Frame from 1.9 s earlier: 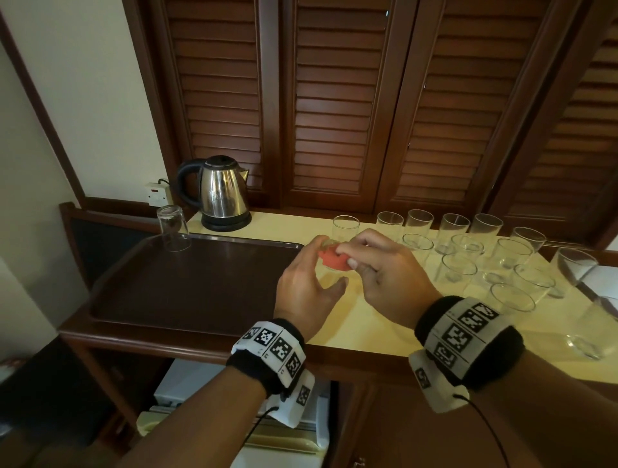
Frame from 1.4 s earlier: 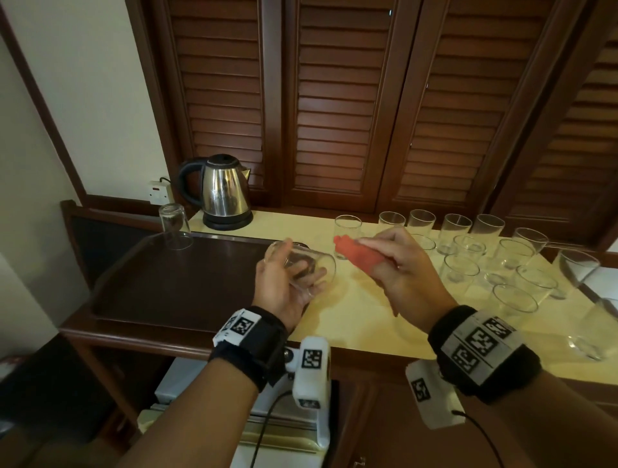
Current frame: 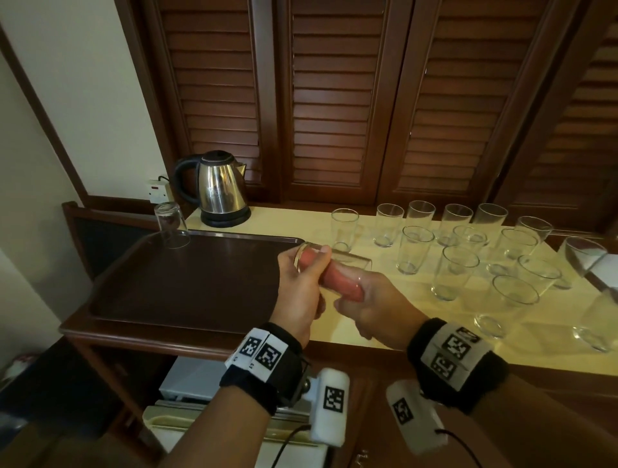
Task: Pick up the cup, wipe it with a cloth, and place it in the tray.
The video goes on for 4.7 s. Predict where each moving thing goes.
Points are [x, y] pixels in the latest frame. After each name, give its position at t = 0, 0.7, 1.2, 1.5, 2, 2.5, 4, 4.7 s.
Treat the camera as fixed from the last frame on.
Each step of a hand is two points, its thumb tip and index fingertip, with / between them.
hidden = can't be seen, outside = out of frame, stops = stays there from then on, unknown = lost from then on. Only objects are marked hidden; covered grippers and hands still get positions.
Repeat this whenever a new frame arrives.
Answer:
clear drinking glass: [332, 268] [333, 264] [330, 263] [330, 263] [320, 265] [307, 264] [237, 285] [238, 285]
folded red cloth: [333, 274] [335, 270] [331, 273] [332, 269] [317, 277] [307, 275] [228, 300] [229, 301]
left hand: [323, 247]/[312, 249] [327, 246]/[312, 238] [321, 239]/[308, 243] [324, 242]/[310, 239] [314, 236]/[301, 240] [299, 236]/[288, 238] [231, 259]/[221, 260] [222, 254]/[221, 258]
right hand: [338, 301]/[316, 261] [332, 309]/[315, 256] [344, 298]/[311, 249] [333, 306]/[314, 249] [332, 300]/[295, 264] [312, 304]/[283, 251] [226, 324]/[197, 292] [243, 316]/[195, 285]

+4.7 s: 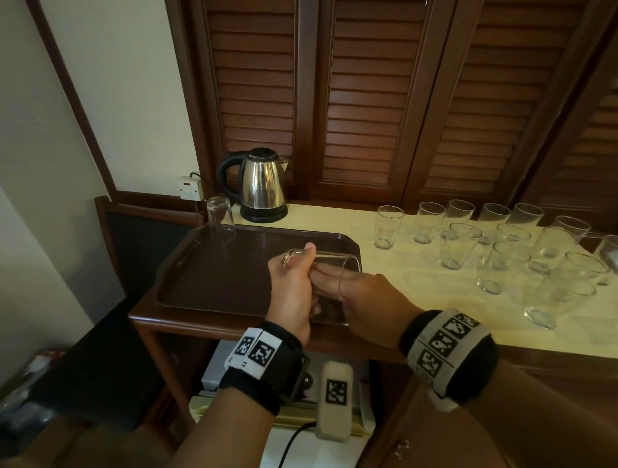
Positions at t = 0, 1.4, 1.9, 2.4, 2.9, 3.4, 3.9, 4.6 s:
clear drinking glass: [320, 273] [332, 266] [322, 273] [322, 272] [322, 265] [317, 265] stops
folded red cloth: [321, 287] [332, 274] [320, 288] [320, 284] [322, 272] [312, 276] stops
left hand: [308, 243]/[298, 248] [321, 240]/[307, 237] [310, 244]/[301, 247] [316, 250]/[300, 245] [312, 243]/[297, 238] [299, 234]/[295, 242] [307, 232]/[299, 234] [304, 233]/[296, 240]
right hand: [331, 301]/[291, 271] [333, 304]/[311, 275] [329, 308]/[290, 266] [319, 310]/[293, 273] [319, 302]/[300, 264] [324, 299]/[289, 251] [316, 293]/[286, 252] [327, 294]/[285, 253]

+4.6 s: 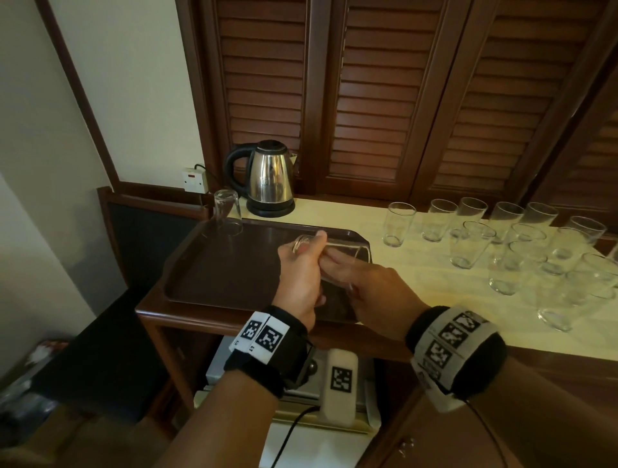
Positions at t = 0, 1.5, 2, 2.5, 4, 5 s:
clear drinking glass: [332, 259] [343, 255] hidden hidden [268, 217] [268, 217]
folded red cloth: [328, 270] [353, 265] hidden hidden hidden hidden
left hand: [320, 230]/[310, 236] [335, 228]/[325, 234] unknown
right hand: [342, 293]/[302, 250] [345, 285]/[340, 256] unknown

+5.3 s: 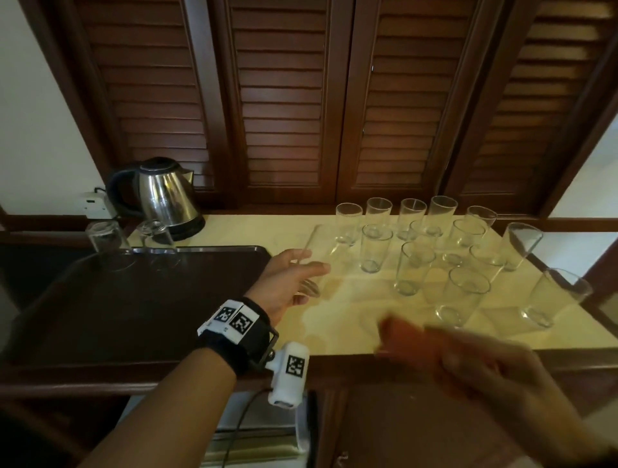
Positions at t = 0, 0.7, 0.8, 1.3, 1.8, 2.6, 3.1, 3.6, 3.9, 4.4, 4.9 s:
folded red cloth: hidden [251, 284] [268, 273] [311, 264] [355, 244] [368, 243] [370, 237] [382, 227] [370, 238] [385, 227] [390, 233]
clear drinking glass: hidden [242, 310] [258, 307] [290, 269] [331, 252] [334, 250] [342, 251] [356, 252] [339, 247] [358, 246] [363, 253]

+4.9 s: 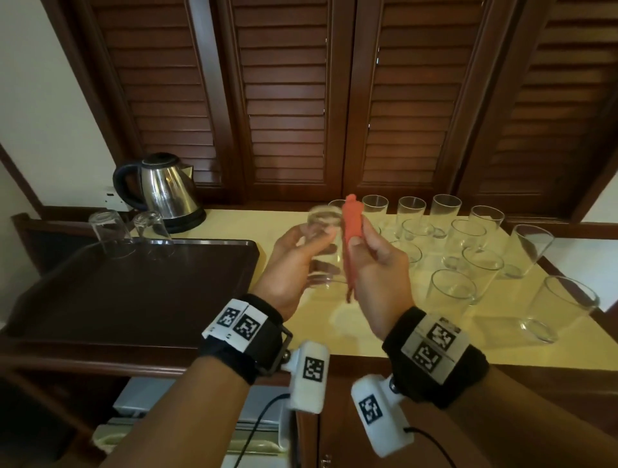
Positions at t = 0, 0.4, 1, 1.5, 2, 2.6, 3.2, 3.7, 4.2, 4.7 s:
folded red cloth: [352, 228] [332, 230] [347, 227] [350, 227] [343, 228] [359, 223] [347, 228] [361, 220] [368, 222] [361, 225]
clear drinking glass: [327, 248] [308, 240] [325, 259] [328, 256] [322, 251] [334, 256] [321, 244] [335, 254] [343, 254] [337, 258]
left hand: [325, 225]/[331, 231] [307, 212]/[325, 223] [326, 233]/[328, 239] [325, 227]/[335, 238] [320, 220]/[335, 228] [334, 232]/[335, 234] [328, 219]/[333, 226] [338, 228]/[339, 233] [343, 228]/[344, 234] [337, 230]/[342, 235]
right hand: [352, 241]/[354, 209] [338, 243]/[340, 209] [347, 239]/[352, 207] [352, 238]/[357, 209] [349, 241]/[351, 207] [359, 238]/[360, 206] [352, 239]/[351, 205] [359, 232]/[361, 203] [366, 231]/[366, 202] [361, 237]/[363, 206]

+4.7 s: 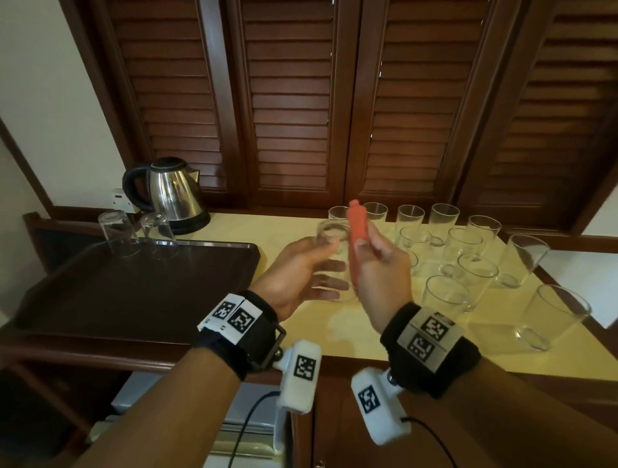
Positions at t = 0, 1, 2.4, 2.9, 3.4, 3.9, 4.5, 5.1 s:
folded red cloth: [357, 229] [330, 237] [357, 226] [350, 233] [342, 239] [335, 240] [352, 234] [363, 232]
clear drinking glass: [334, 261] [307, 254] [331, 260] [329, 264] [323, 263] [316, 255] [329, 263] [336, 263]
left hand: [334, 232]/[339, 239] [309, 225]/[324, 233] [327, 227]/[335, 235] [329, 229]/[337, 244] [327, 228]/[336, 242] [314, 224]/[330, 239] [327, 232]/[337, 241] [336, 232]/[340, 239]
right hand: [357, 240]/[360, 211] [335, 248]/[339, 217] [354, 238]/[359, 212] [352, 242]/[356, 215] [348, 250]/[350, 222] [343, 251]/[343, 224] [356, 242]/[356, 215] [360, 244]/[365, 216]

